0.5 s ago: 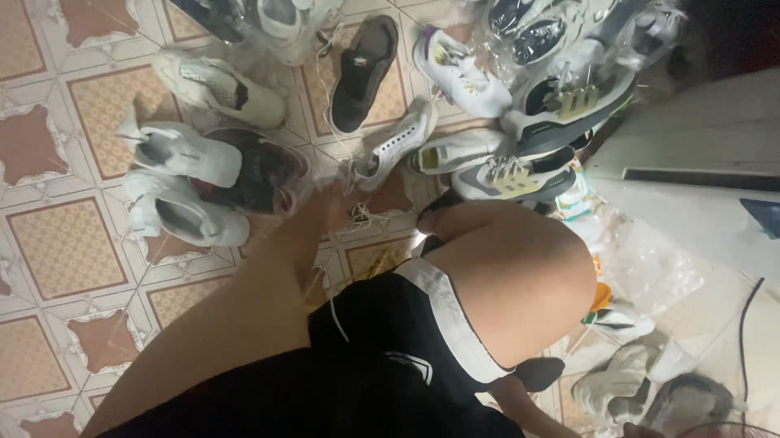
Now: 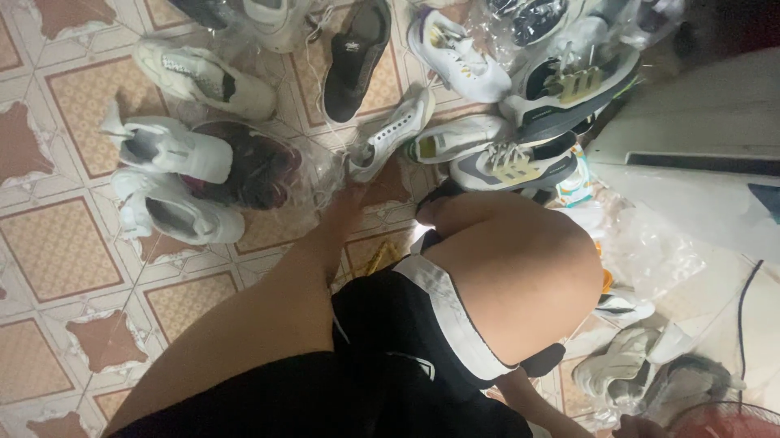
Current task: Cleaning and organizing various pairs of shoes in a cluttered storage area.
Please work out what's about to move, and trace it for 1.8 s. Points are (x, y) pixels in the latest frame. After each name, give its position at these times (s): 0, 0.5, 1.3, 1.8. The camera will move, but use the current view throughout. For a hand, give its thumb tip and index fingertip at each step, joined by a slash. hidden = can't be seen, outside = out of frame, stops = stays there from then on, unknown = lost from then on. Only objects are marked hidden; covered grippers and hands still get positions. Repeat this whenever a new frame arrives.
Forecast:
white shoelace: (380, 207) (413, 196) (511, 400) outside
left hand: (370, 203)/(377, 204) (405, 193)/(416, 188) outside/(588, 427) outside/(475, 427)

